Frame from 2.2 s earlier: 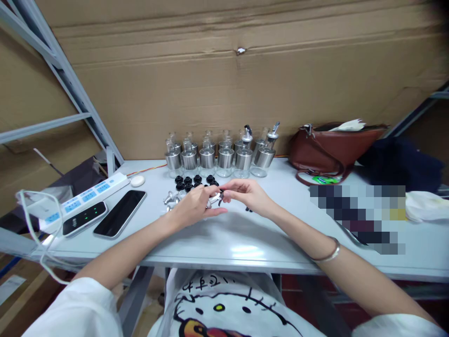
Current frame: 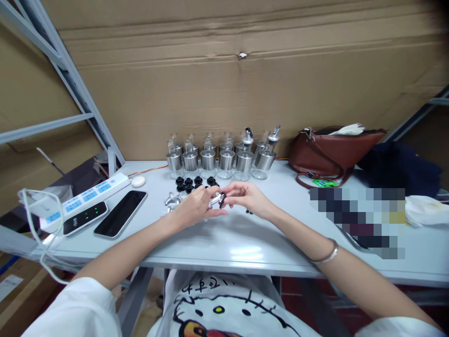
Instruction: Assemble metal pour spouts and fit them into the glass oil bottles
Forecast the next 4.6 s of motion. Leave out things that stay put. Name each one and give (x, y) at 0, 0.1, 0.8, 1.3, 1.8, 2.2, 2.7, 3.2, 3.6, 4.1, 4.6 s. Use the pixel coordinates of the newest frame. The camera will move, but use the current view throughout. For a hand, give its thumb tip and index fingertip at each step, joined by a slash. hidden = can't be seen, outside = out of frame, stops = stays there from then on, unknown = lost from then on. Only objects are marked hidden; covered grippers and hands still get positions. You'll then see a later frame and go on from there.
metal pour spout with stopper: (215, 200) (215, 201) (216, 203) (215, 203) (217, 200) (216, 197) (217, 199) (215, 200) (216, 200) (236, 162) (219, 138)
black spout flap: (222, 199) (223, 200) (222, 201) (223, 200) (227, 199) (228, 197) (229, 200) (225, 201) (227, 202) (242, 163) (244, 163)
left hand: (225, 215)/(221, 192) (227, 216)/(224, 193) (225, 210)/(225, 195) (217, 205)/(221, 203) (223, 207)/(221, 193) (222, 205)/(217, 189) (223, 209)/(217, 192) (222, 209)/(218, 194) (221, 210)/(218, 196) (217, 204)/(222, 192) (225, 232)/(222, 231)
right hand: (223, 204)/(221, 195) (224, 204)/(221, 196) (222, 204)/(221, 199) (223, 207)/(224, 200) (225, 208)/(226, 198) (225, 207)/(225, 195) (226, 210)/(228, 199) (225, 207)/(228, 200) (226, 210)/(230, 201) (246, 155)/(248, 162) (226, 124)/(223, 131)

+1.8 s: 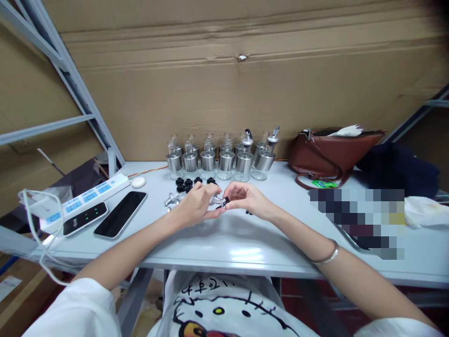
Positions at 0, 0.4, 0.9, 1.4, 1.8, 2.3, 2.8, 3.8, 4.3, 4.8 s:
metal pour spout with stopper: (217, 200) (216, 198) (217, 199) (215, 201) (216, 201) (236, 163) (219, 139) (243, 173) (238, 169) (237, 179)
black spout flap: (227, 199) (228, 198) (229, 200) (226, 202) (227, 203) (243, 164) (244, 163) (249, 161) (242, 157) (243, 166)
glass oil bottle with steel sleeve: (226, 164) (226, 164) (226, 164) (226, 164) (226, 164) (226, 164) (224, 164) (230, 207) (231, 208) (231, 213)
left hand: (223, 208)/(221, 194) (222, 206)/(217, 190) (222, 209)/(217, 192) (222, 210)/(218, 195) (221, 210)/(218, 197) (217, 205)/(222, 192) (225, 233)/(222, 232) (223, 229)/(214, 221) (229, 226)/(220, 205) (229, 165)/(243, 177)
right hand: (225, 209)/(226, 198) (225, 208)/(225, 196) (226, 211)/(228, 199) (225, 208)/(228, 201) (226, 211)/(230, 202) (246, 156)/(247, 163) (226, 126)/(223, 132) (252, 148)/(247, 162) (249, 146)/(227, 169) (243, 172)/(227, 180)

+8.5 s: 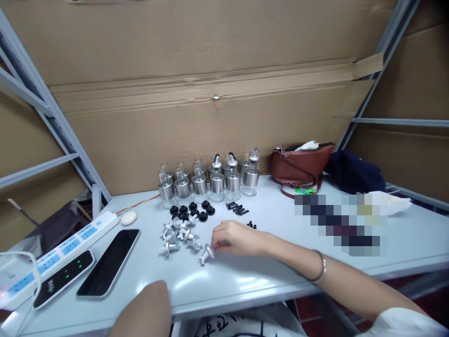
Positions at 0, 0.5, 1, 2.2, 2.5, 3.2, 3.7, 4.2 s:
metal pour spout: (207, 253) (215, 251) (220, 215) (214, 208) (217, 209) (224, 217) (227, 217) (220, 210)
small black plug: hidden hidden hidden hidden (246, 224) (228, 204) (229, 207) (241, 248)
right hand: (214, 253)/(212, 254) (221, 250)/(219, 253) (220, 228)/(221, 223) (240, 203)/(238, 204) (249, 225)/(243, 225) (228, 204)/(231, 206) (230, 204)/(231, 207) (224, 203)/(228, 207)

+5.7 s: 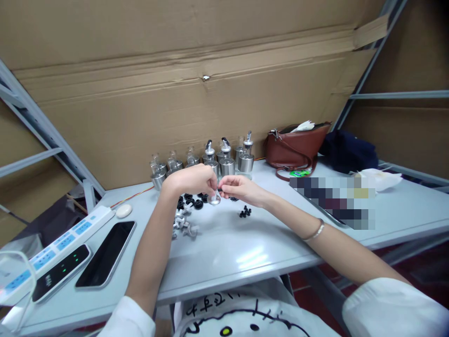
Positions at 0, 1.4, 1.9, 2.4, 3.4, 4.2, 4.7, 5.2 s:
metal pour spout: (215, 198) (220, 186) (225, 183) (223, 169) (220, 180) (224, 177) (222, 181) (219, 188)
black ribbed stopper: hidden (206, 198) (206, 198) (207, 178) (208, 178) (216, 175) (214, 180) (212, 188)
left hand: (213, 195)/(213, 197) (203, 193)/(205, 191) (203, 197)/(203, 197) (202, 178)/(201, 179) (204, 178)/(200, 176) (220, 184)/(208, 172) (218, 189)/(207, 176) (209, 199)/(205, 184)
right hand: (220, 188)/(219, 189) (222, 174)/(217, 185) (227, 170)/(226, 179) (229, 170)/(231, 169) (226, 187)/(225, 184) (230, 184)/(226, 182) (230, 188)/(224, 187) (226, 194)/(214, 194)

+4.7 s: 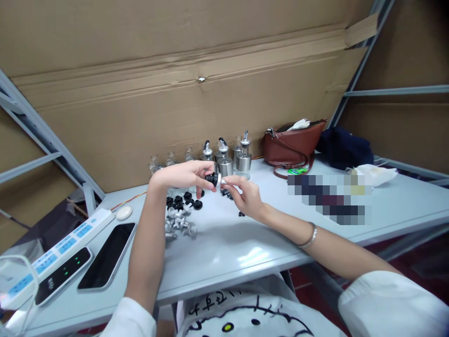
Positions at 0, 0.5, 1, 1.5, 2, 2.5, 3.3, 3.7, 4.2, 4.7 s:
metal pour spout: (220, 181) (217, 188) (218, 183) (221, 185) (222, 187) (225, 187) (223, 178) (224, 174) (209, 178) (208, 187)
black ribbed stopper: (212, 180) (210, 188) (211, 182) (219, 181) (220, 182) (223, 180) (223, 173) (224, 169) (210, 174) (209, 184)
left hand: (216, 188)/(205, 176) (208, 199)/(203, 184) (208, 186)/(208, 183) (218, 185)/(210, 183) (215, 186)/(213, 182) (220, 187)/(217, 179) (219, 179)/(220, 170) (228, 175)/(226, 169) (207, 181)/(210, 174) (211, 191)/(213, 187)
right hand: (228, 188)/(222, 186) (225, 193)/(213, 194) (220, 183)/(218, 180) (219, 188)/(213, 179) (220, 187)/(215, 179) (225, 188)/(221, 178) (224, 179)/(220, 169) (224, 176)/(229, 167) (230, 181)/(229, 184) (233, 189)/(231, 192)

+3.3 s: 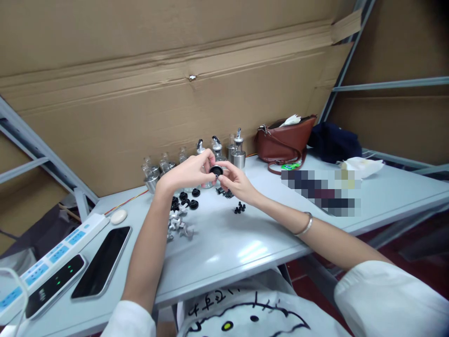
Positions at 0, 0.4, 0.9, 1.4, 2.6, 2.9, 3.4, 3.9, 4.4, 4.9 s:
metal pour spout: (217, 177) (217, 173) (203, 177) (202, 186) (211, 174) (211, 174) (209, 175) (211, 172) (214, 172) (213, 166)
black ribbed stopper: (216, 171) (217, 167) (203, 173) (202, 183) (206, 172) (205, 172) (206, 176) (209, 176) (211, 175) hidden
black spout flap: hidden hidden hidden (226, 188) (218, 171) (216, 173) (216, 171) (216, 170) (218, 171) (219, 163)
left hand: (212, 178)/(213, 168) (221, 174)/(219, 168) (200, 180)/(203, 173) (205, 191)/(207, 186) (211, 179)/(217, 165) (208, 180)/(215, 167) (208, 179)/(214, 167) (213, 166)/(215, 164) (218, 169)/(221, 167) (218, 167)/(218, 153)
right hand: (217, 177)/(213, 168) (217, 175)/(222, 166) (225, 180)/(224, 182) (228, 187)/(226, 190) (219, 175)/(220, 175) (217, 173)/(220, 177) (215, 175)/(216, 176) (216, 174)/(215, 175) (214, 177)/(218, 178) (219, 169)/(217, 169)

